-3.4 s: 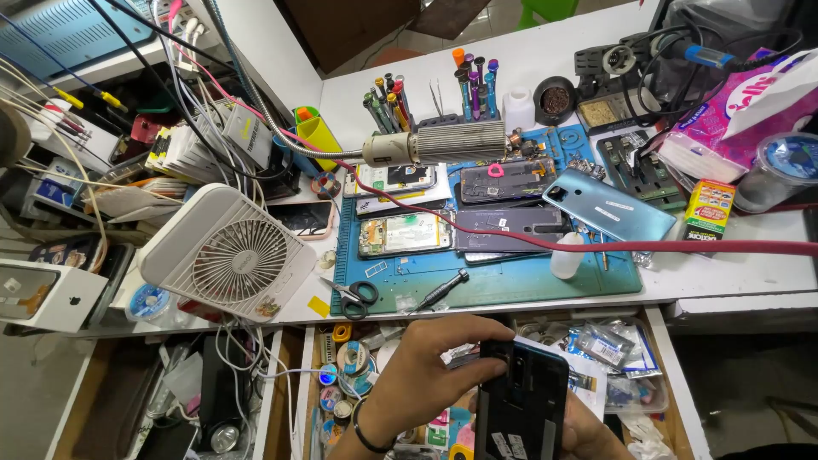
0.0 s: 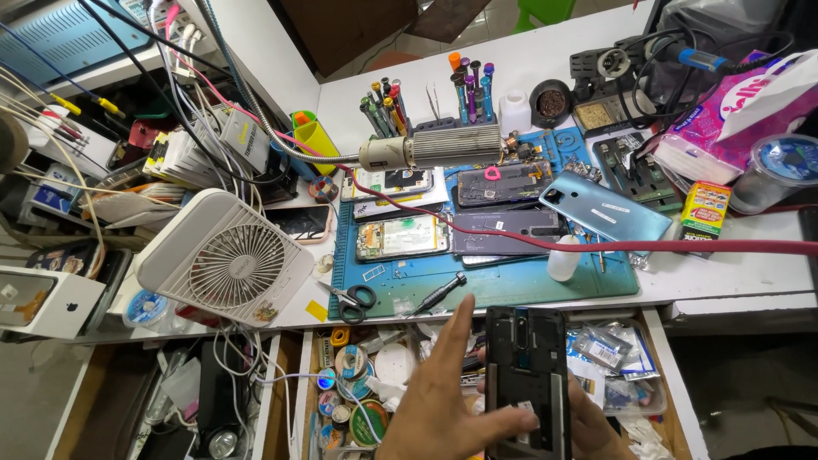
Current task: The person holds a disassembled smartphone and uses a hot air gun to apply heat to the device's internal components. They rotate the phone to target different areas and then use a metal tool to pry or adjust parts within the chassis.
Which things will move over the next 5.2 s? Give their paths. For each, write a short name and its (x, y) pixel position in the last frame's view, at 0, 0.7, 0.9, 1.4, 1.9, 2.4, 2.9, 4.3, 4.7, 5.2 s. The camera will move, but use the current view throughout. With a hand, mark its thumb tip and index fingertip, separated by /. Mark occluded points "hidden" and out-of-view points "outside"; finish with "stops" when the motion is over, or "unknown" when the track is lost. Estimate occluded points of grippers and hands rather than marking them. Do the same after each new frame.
black disassembled smartphone: (527, 390) (527, 367) (526, 367) (526, 369) (526, 370) (520, 365) (495, 384) (496, 377) (508, 370) (517, 370)
left hand: (533, 421)/(474, 296) (534, 428)/(487, 319) (536, 428)/(491, 326) (542, 431)/(491, 325) (542, 431)/(491, 326) (529, 428)/(489, 319) (494, 446)/(475, 338) (488, 422)/(472, 326) (495, 411)/(475, 310) (519, 438)/(487, 317)

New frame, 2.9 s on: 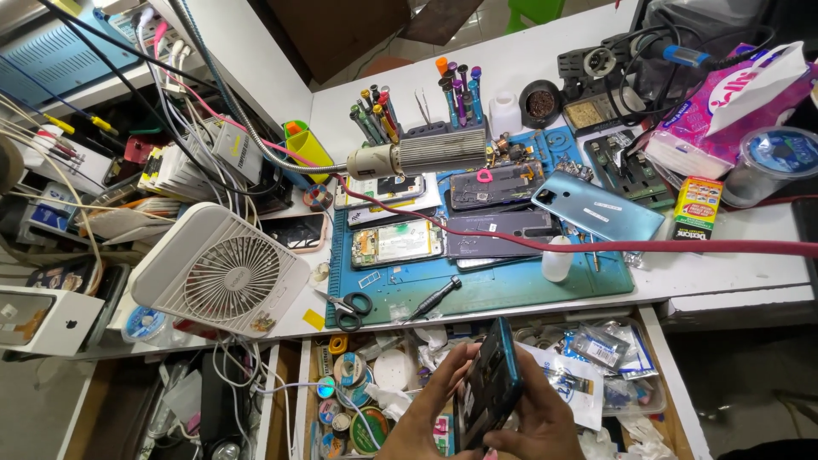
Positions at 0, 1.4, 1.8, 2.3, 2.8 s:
black disassembled smartphone: (489, 387) (490, 380) (500, 372) (509, 372) (513, 376)
left hand: (486, 450)/(467, 341) (479, 426)/(464, 330) (485, 415)/(466, 313) (510, 442)/(477, 320) (507, 444)/(481, 322)
right hand: (484, 433)/(509, 346) (497, 393)/(522, 330) (521, 367)/(523, 319) (535, 387)/(529, 323) (548, 389)/(538, 328)

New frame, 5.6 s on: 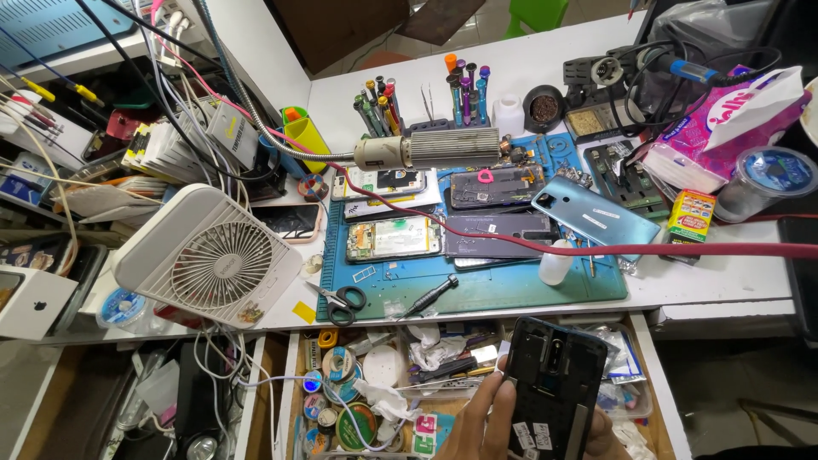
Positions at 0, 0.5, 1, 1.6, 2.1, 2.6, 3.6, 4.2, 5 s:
black disassembled smartphone: (550, 401) (527, 391) (521, 391) (492, 403) (490, 394) (490, 389) (514, 389) (512, 388) (494, 294)
left hand: (534, 435)/(510, 383) (548, 436)/(492, 363) (542, 436)/(472, 350) (451, 369)/(476, 359) (467, 408)/(466, 359) (492, 429)/(458, 355) (513, 433)/(472, 345) (503, 437)/(472, 347) (486, 337)/(463, 239)

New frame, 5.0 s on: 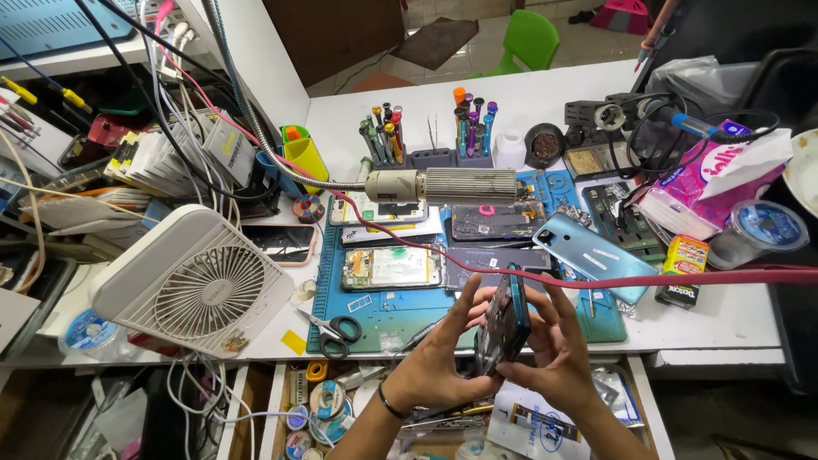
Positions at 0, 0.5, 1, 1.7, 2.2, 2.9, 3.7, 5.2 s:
black disassembled smartphone: (502, 332) (482, 296) (471, 273) (461, 246) (457, 238) (465, 242) (461, 237) (459, 248)
left hand: (496, 379)/(476, 275) (478, 330)/(458, 249) (467, 295)/(452, 228) (459, 260)/(457, 221) (459, 239)/(449, 222) (457, 242)/(448, 239) (466, 232)/(446, 231) (455, 265)/(450, 211)
right hand: (503, 369)/(547, 281) (489, 298)/(520, 248) (475, 264)/(505, 228) (468, 231)/(489, 202) (474, 217)/(487, 196) (478, 211)/(487, 192) (490, 219)/(493, 197) (467, 241)/(490, 203)

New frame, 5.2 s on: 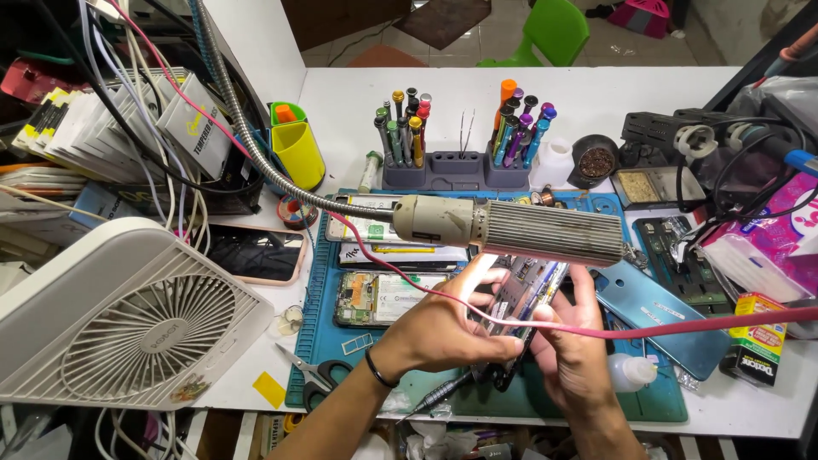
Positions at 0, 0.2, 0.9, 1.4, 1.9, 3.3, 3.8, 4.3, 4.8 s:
right hand: (535, 310)/(554, 248) (531, 309)/(555, 247) (523, 305)/(554, 249) (524, 308)/(561, 249) (530, 315)/(564, 251) (526, 315)/(572, 252) (548, 318)/(577, 259) (543, 304)/(560, 255) (540, 316)/(569, 258)

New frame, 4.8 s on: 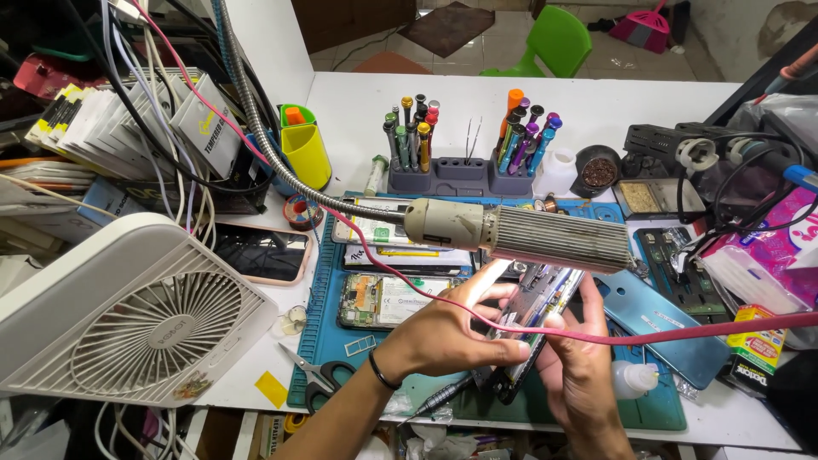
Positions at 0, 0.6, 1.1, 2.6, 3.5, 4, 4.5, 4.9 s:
black disassembled smartphone: (528, 323) (538, 351) (551, 412) outside outside outside outside outside
left hand: (524, 356)/(506, 255) (552, 433)/(513, 291) outside/(521, 358) outside outside/(631, 447) outside outside/(611, 414) outside/(621, 412)
right hand: (547, 321)/(575, 265) (563, 377)/(554, 300) (597, 432)/(529, 367) outside outside outside stops

